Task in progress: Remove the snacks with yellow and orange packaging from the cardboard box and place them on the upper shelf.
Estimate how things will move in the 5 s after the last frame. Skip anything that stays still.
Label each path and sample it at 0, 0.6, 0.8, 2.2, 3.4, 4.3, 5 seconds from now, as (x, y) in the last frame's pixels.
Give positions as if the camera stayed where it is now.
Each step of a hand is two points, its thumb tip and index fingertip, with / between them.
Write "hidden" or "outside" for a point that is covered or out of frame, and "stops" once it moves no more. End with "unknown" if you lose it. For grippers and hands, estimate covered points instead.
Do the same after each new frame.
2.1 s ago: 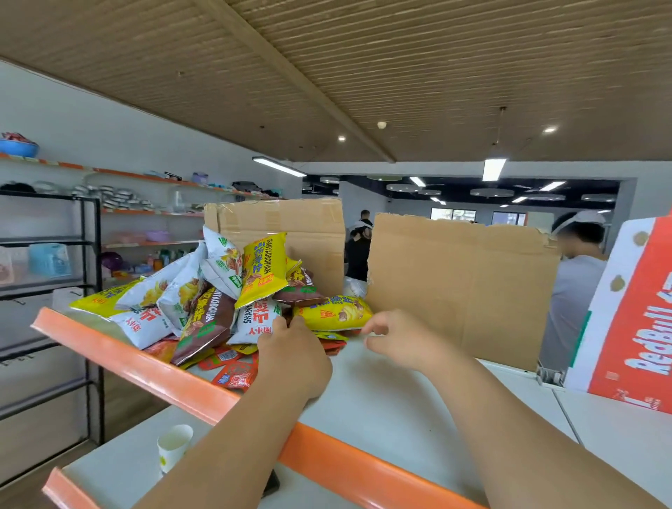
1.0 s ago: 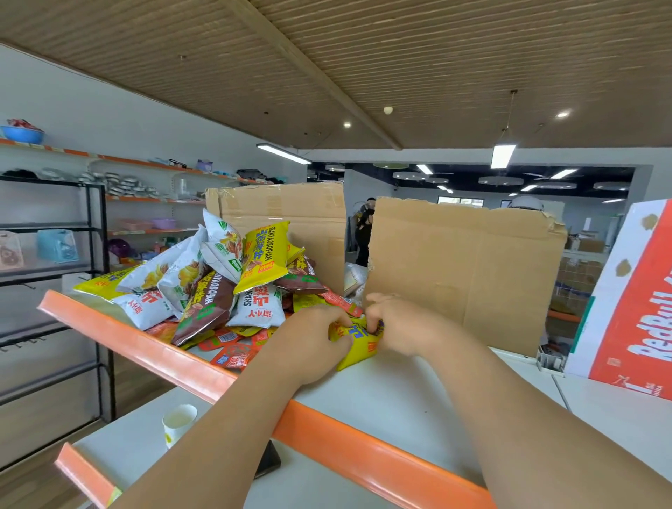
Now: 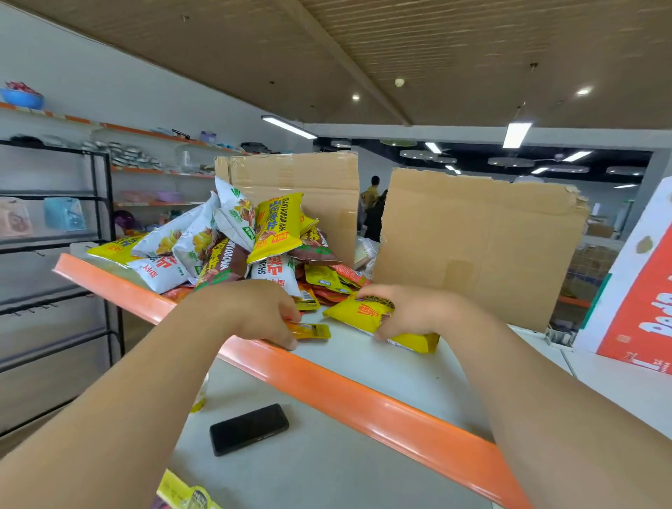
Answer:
puffy yellow chip bag: (378, 320) (406, 318) (403, 318) (501, 322) outside outside outside
orange snack packet with black edge: (304, 332) (352, 325) (351, 337) (406, 311) outside outside outside
left hand: (297, 344)/(299, 319) (352, 320)/(346, 306) (335, 329)/(360, 322) (408, 330)/(420, 302) outside outside outside
right hand: (375, 337)/(356, 294) (401, 326)/(389, 292) (397, 329)/(388, 291) (498, 332)/(465, 275) outside outside/(458, 478) outside/(451, 483)

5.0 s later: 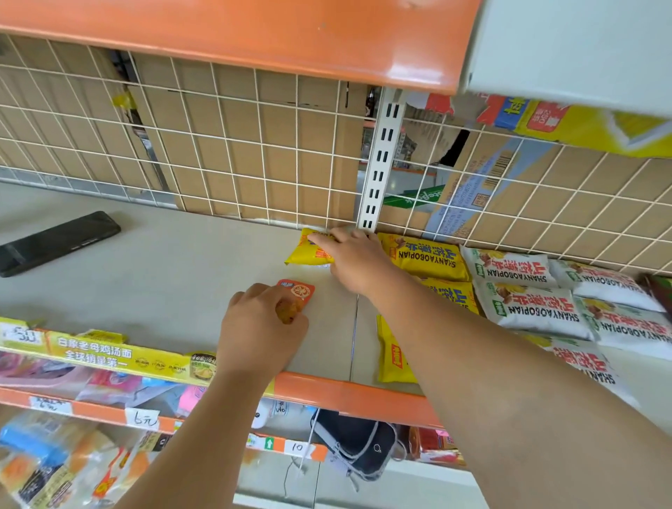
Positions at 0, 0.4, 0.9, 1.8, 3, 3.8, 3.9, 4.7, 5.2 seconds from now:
puffy yellow chip bag: (320, 250) (321, 250) (333, 255) (348, 254) stops
orange snack packet with black edge: (292, 299) (291, 297) (304, 308) hidden outside outside outside outside outside
left hand: (294, 317)/(294, 300) (293, 316)/(296, 298) (310, 342)/(309, 318) unknown
right hand: (337, 259)/(313, 231) (335, 267)/(319, 230) (361, 282)/(334, 240) unknown

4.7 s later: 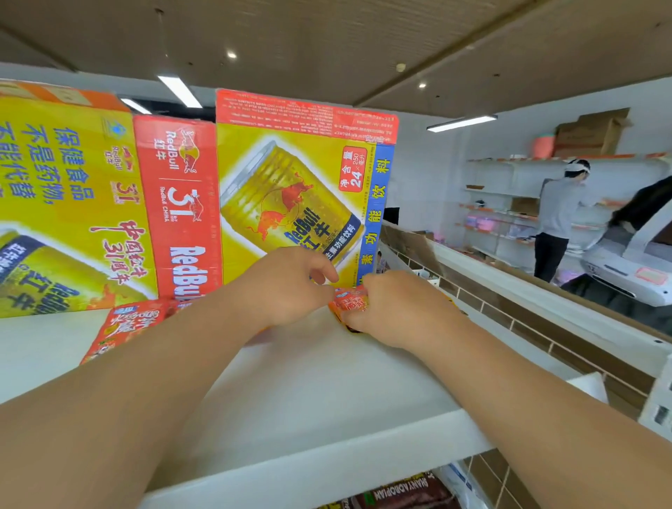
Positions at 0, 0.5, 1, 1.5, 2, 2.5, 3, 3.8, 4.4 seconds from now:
orange snack packet with black edge: (353, 305) (352, 308) (362, 316) (357, 311) (357, 311) hidden hidden hidden hidden
left hand: (332, 288)/(339, 278) (335, 289)/(338, 280) (321, 278)/(328, 267) (242, 286)/(243, 232) unknown
right hand: (335, 305)/(365, 303) (339, 309)/(365, 300) (353, 294)/(376, 294) (277, 269)/(286, 242) unknown

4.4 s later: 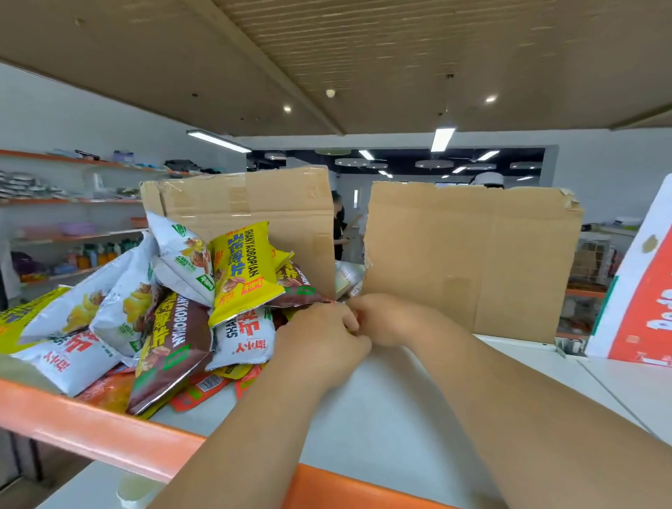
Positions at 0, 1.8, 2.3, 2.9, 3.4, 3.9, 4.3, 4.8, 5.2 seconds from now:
small flat yellow snack packet: hidden (367, 367) (368, 371) (362, 405) (359, 402) (446, 395) outside outside outside
small flat yellow snack packet: hidden hidden (405, 328) (400, 347) (411, 363) (526, 375) outside outside outside
left hand: (361, 340)/(356, 338) (353, 310)/(352, 326) (344, 335)/(357, 323) (385, 380)/(386, 368) (382, 383)/(371, 368) (472, 392)/(440, 363) outside outside outside
right hand: (354, 330)/(351, 335) (356, 308)/(350, 312) (407, 279)/(404, 284) (373, 353)/(364, 336) (390, 368)/(385, 345) (482, 369)/(482, 352) outside outside outside

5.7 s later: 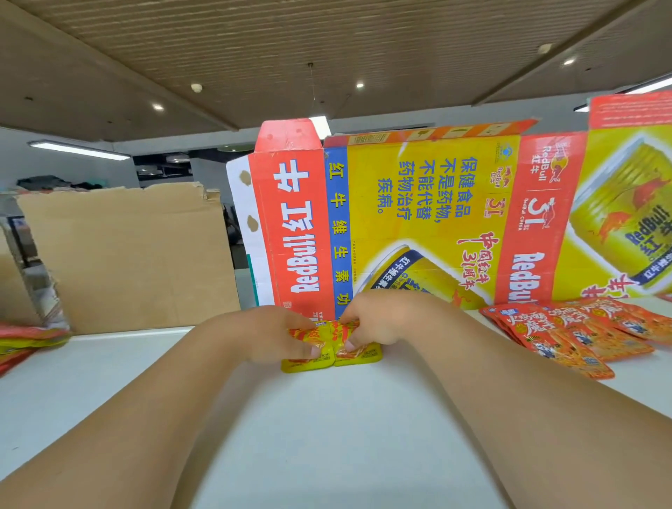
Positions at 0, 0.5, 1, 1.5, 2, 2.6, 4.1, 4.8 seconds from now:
small flat yellow snack packet: (310, 347) (299, 349) (285, 350) (281, 350) (279, 350) (275, 345) stops
small flat yellow snack packet: (357, 344) (351, 346) (335, 345) (331, 345) (327, 346) (327, 336) stops
small red-orange snack packet: hidden hidden hidden hidden hidden hidden outside (56, 372)
left hand: (321, 348)/(316, 319) (308, 349)/(306, 318) (288, 349)/(298, 321) (292, 348)/(302, 322) (289, 346)/(306, 322) (241, 319)/(250, 302) outside outside
right hand: (345, 346)/(355, 334) (341, 347)/(340, 324) (327, 347)/(333, 328) (321, 348)/(327, 329) (318, 348)/(328, 331) (284, 303)/(281, 287) outside (40, 370)/(62, 352)

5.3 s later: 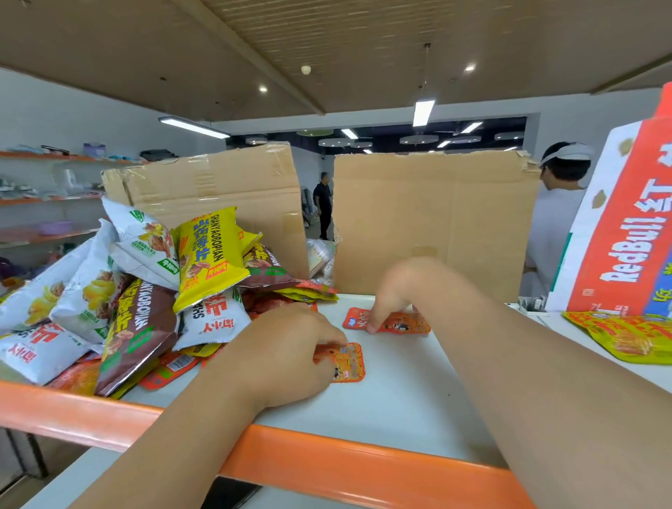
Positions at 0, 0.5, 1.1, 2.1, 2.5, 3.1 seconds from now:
small red-orange snack packet: (336, 362) (332, 341) (330, 348) (657, 270) outside outside
small red-orange snack packet: (387, 321) (386, 322) (387, 322) outside hidden hidden
left hand: (326, 355)/(341, 347) (346, 341)/(336, 361) (338, 359)/(343, 318) outside/(643, 257) outside outside
right hand: (369, 328)/(387, 309) (368, 336)/(386, 317) (372, 337)/(384, 320) outside outside unknown

